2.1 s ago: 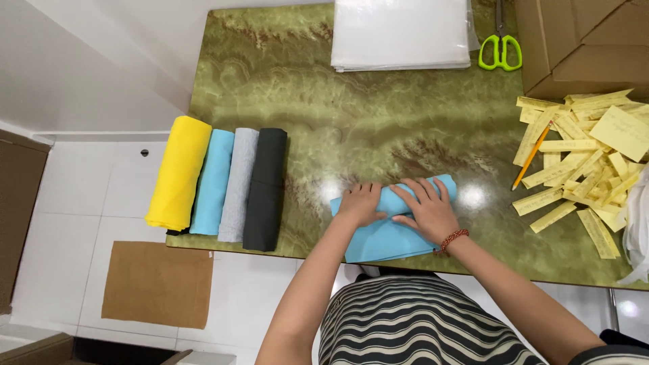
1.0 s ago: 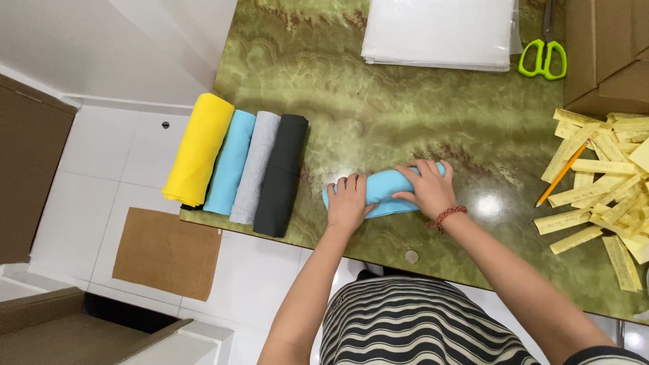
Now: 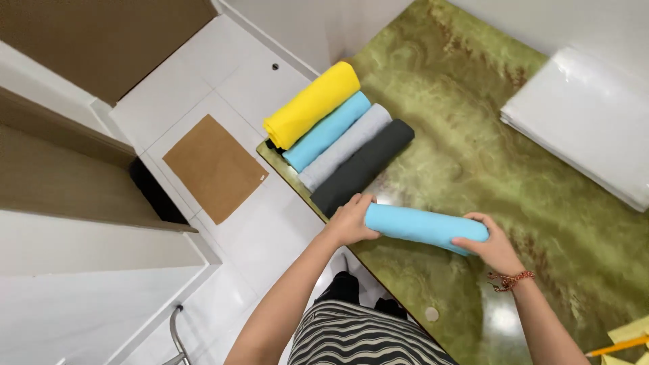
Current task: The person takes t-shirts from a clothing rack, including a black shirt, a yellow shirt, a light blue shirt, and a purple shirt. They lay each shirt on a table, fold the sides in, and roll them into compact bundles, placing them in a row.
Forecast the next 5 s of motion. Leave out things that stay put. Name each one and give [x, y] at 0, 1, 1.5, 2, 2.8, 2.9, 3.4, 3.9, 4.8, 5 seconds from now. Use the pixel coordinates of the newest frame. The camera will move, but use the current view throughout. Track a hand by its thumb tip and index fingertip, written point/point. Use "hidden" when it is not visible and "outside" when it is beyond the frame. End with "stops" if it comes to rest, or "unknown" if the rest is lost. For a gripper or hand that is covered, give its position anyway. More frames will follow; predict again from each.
light blue t-shirt: [425, 226] [338, 126] [354, 128] stops
left hand: [379, 239]/[375, 207] [313, 162]/[303, 134] [374, 193]/[378, 188] outside unknown
right hand: [450, 243]/[464, 218] [379, 105]/[393, 96] [440, 178]/[450, 165] outside unknown

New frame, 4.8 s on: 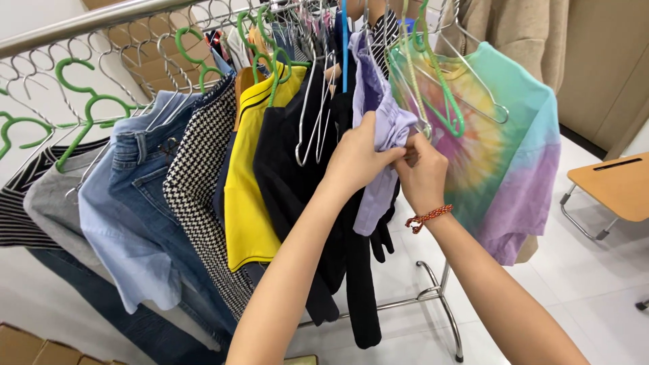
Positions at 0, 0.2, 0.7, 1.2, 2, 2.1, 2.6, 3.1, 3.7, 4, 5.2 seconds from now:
lavender satin shorts: [385, 142] [386, 138] [406, 141] [442, 194] [454, 240] [477, 253] [559, 317] outside outside outside hidden
left hand: [404, 155]/[377, 134] [398, 149]/[382, 124] [422, 161]/[416, 118] [450, 139]/[435, 129] [431, 114]/[427, 75] [434, 139]/[428, 103] [516, 275]/[472, 217] [494, 329]/[493, 306] outside outside unknown
right hand: [397, 151]/[402, 152] [398, 153]/[405, 153] [402, 173]/[412, 169] [421, 160]/[442, 135] [452, 153]/[450, 144] [467, 160]/[466, 148] [521, 225]/[515, 211] [559, 343]/[516, 284] outside outside unknown

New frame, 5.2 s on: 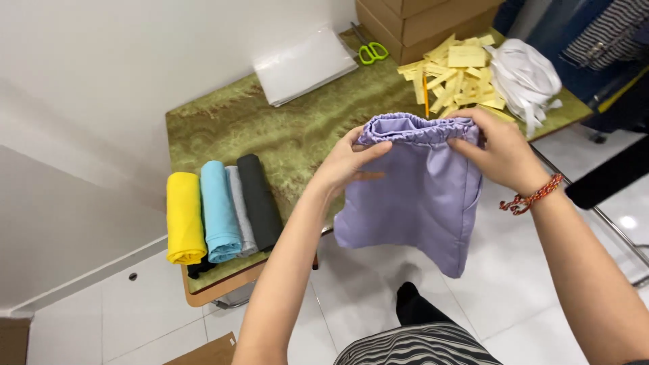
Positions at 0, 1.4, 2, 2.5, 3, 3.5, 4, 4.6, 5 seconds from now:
lavender satin shorts: [416, 191] [332, 125] [342, 126] [338, 121] [340, 125] [339, 120] stops
left hand: [388, 146]/[378, 126] [317, 148]/[302, 142] [288, 140]/[277, 136] [295, 127]/[290, 125] [327, 131]/[312, 122] [339, 135]/[325, 130] [339, 151]/[332, 130] [338, 129]/[331, 136] [335, 140]/[330, 145]
right hand: [453, 142]/[448, 118] [353, 131]/[353, 121] [311, 140]/[303, 127] [311, 140]/[304, 129] [373, 175]/[358, 161] [364, 157]/[357, 156] [355, 149]/[351, 145] [358, 144]/[357, 144] [349, 128]/[350, 122]

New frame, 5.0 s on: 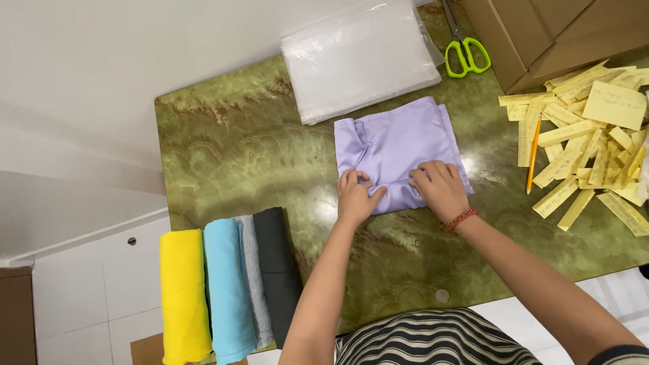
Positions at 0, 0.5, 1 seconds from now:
left hand: [386, 190]/[376, 189] [383, 190]/[374, 181] [375, 199]/[365, 192]
right hand: [409, 182]/[413, 173] [421, 191]/[412, 178] [415, 184]/[423, 171]

